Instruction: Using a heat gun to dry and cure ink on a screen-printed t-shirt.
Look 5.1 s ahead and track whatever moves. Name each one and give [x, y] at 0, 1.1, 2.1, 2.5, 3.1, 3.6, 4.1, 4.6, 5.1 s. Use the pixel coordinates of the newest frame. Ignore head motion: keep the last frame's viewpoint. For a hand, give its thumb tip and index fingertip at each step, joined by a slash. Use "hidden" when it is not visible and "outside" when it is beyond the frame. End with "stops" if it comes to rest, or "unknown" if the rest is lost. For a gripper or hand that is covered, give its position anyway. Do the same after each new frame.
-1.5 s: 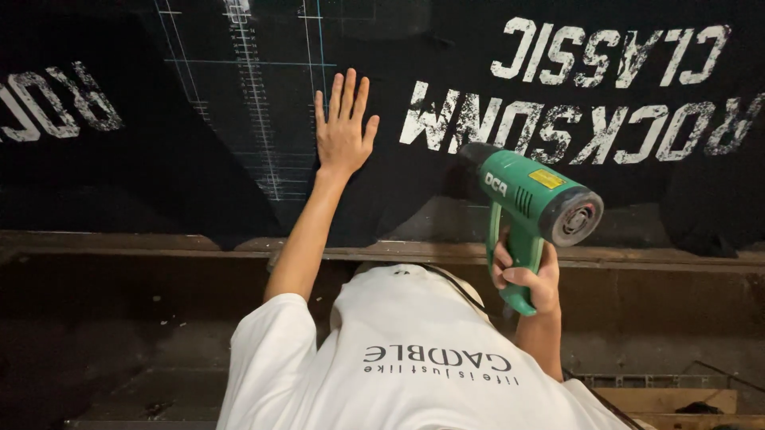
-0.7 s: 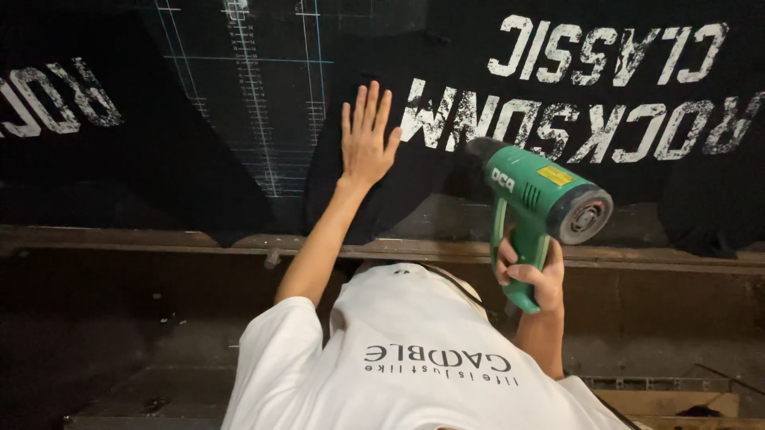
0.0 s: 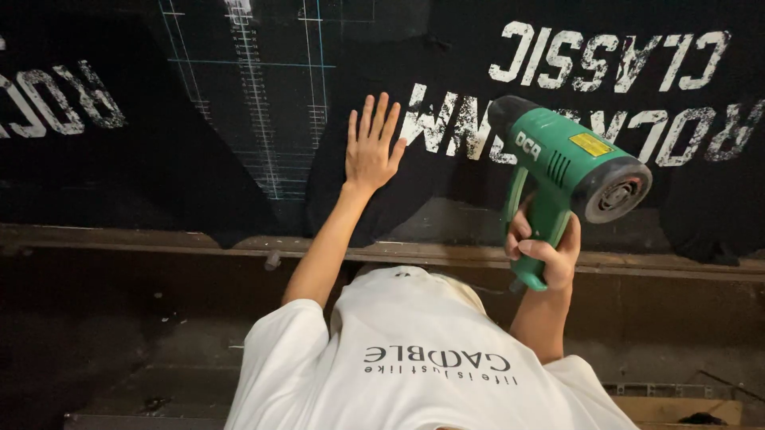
green heat gun: [564, 166] [549, 214] [569, 178] [581, 166] [567, 190] [559, 208] [529, 214] [557, 190] [590, 169]
left hand: [406, 137]/[398, 103] [396, 138]/[398, 111] [396, 161]/[401, 137] [395, 161]/[400, 138] [397, 161]/[396, 135] [397, 161]/[395, 135] [392, 166]/[390, 138] stops
right hand: [519, 241]/[533, 203] [515, 280]/[523, 241] [524, 252]/[555, 216] [530, 235]/[559, 208] [529, 262]/[550, 227] [524, 278]/[536, 244] [505, 285]/[514, 239] [520, 263]/[532, 221] [545, 245]/[570, 205]

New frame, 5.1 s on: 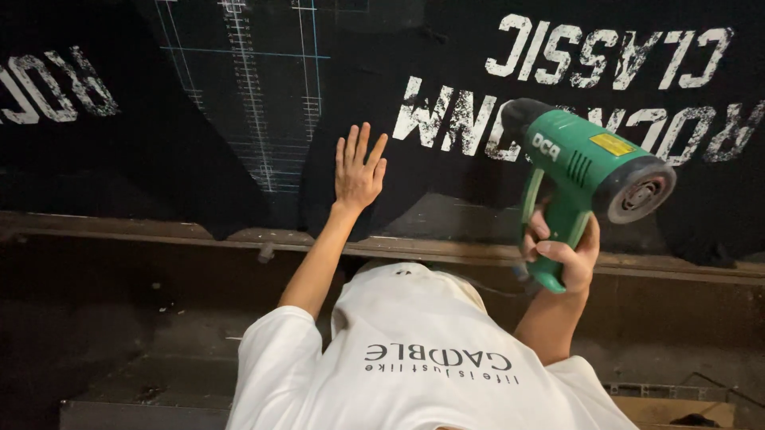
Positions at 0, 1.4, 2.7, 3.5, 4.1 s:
green heat gun: [581, 167] [576, 201] [591, 212] [642, 192] [596, 213]
right hand: [534, 243]/[561, 203] [542, 272]/[553, 236] [547, 277]/[570, 251] [598, 263]/[614, 223] [569, 288]/[583, 232]

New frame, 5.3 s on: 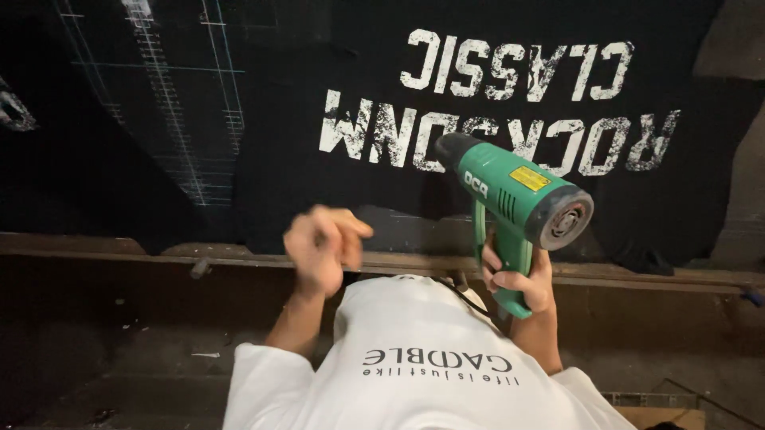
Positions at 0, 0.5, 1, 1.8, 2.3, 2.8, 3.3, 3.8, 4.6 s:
green heat gun: [513, 199] [517, 188] [528, 189] [527, 211] [502, 228] [519, 196] [559, 200] [536, 228] [569, 202]
right hand: [488, 278]/[502, 215] [492, 265]/[496, 207] [499, 263]/[514, 212] [503, 283]/[507, 244] [492, 301]/[489, 268] [495, 272]/[495, 235] [519, 268]/[534, 225] [511, 293]/[513, 260] [527, 268]/[537, 227]

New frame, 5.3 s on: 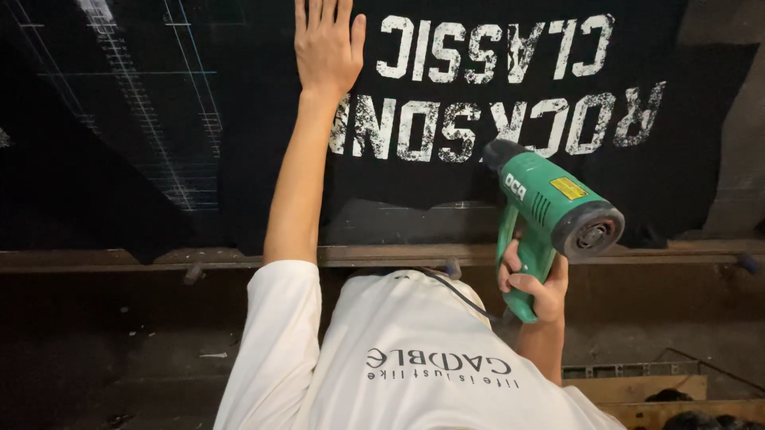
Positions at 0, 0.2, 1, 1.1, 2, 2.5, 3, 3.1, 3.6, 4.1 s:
green heat gun: [547, 209] [537, 217] [570, 223] [569, 222] [586, 188] [586, 204] [568, 221] [576, 216] [579, 191] [595, 176]
right hand: [511, 274]/[519, 239] [504, 283]/[509, 249] [531, 280]/[538, 249] [531, 281]/[537, 249] [541, 254]/[554, 217] [544, 270]/[549, 233] [538, 285]/[540, 251] [543, 280]/[546, 247] [541, 256]/[547, 221] [550, 245]/[575, 209]

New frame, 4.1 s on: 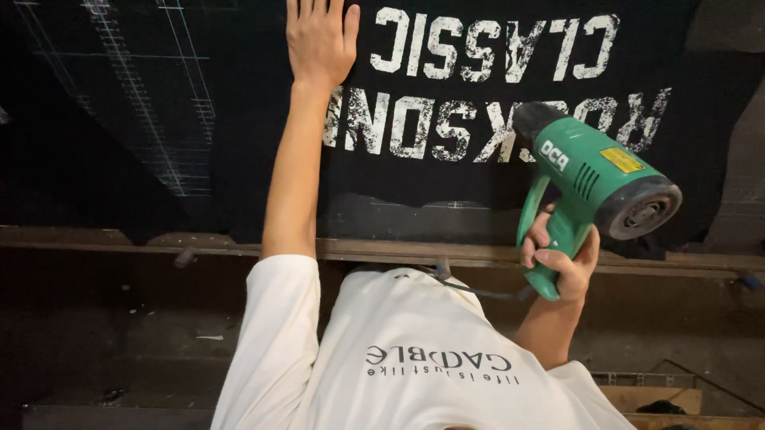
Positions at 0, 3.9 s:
green heat gun: [591, 182] [605, 210]
right hand: [540, 250]/[568, 214] [580, 280]/[580, 240]

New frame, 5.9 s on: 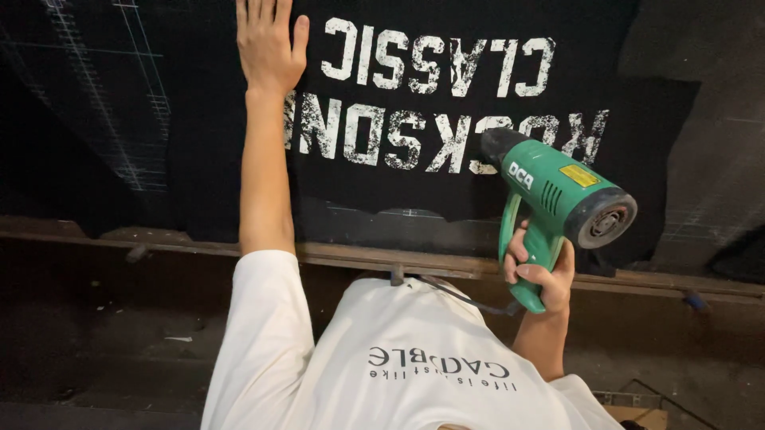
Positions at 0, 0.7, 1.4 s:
green heat gun: [557, 197] [576, 190] [579, 204]
right hand: [519, 261]/[523, 226] [531, 254]/[539, 217] [534, 265]/[542, 232]

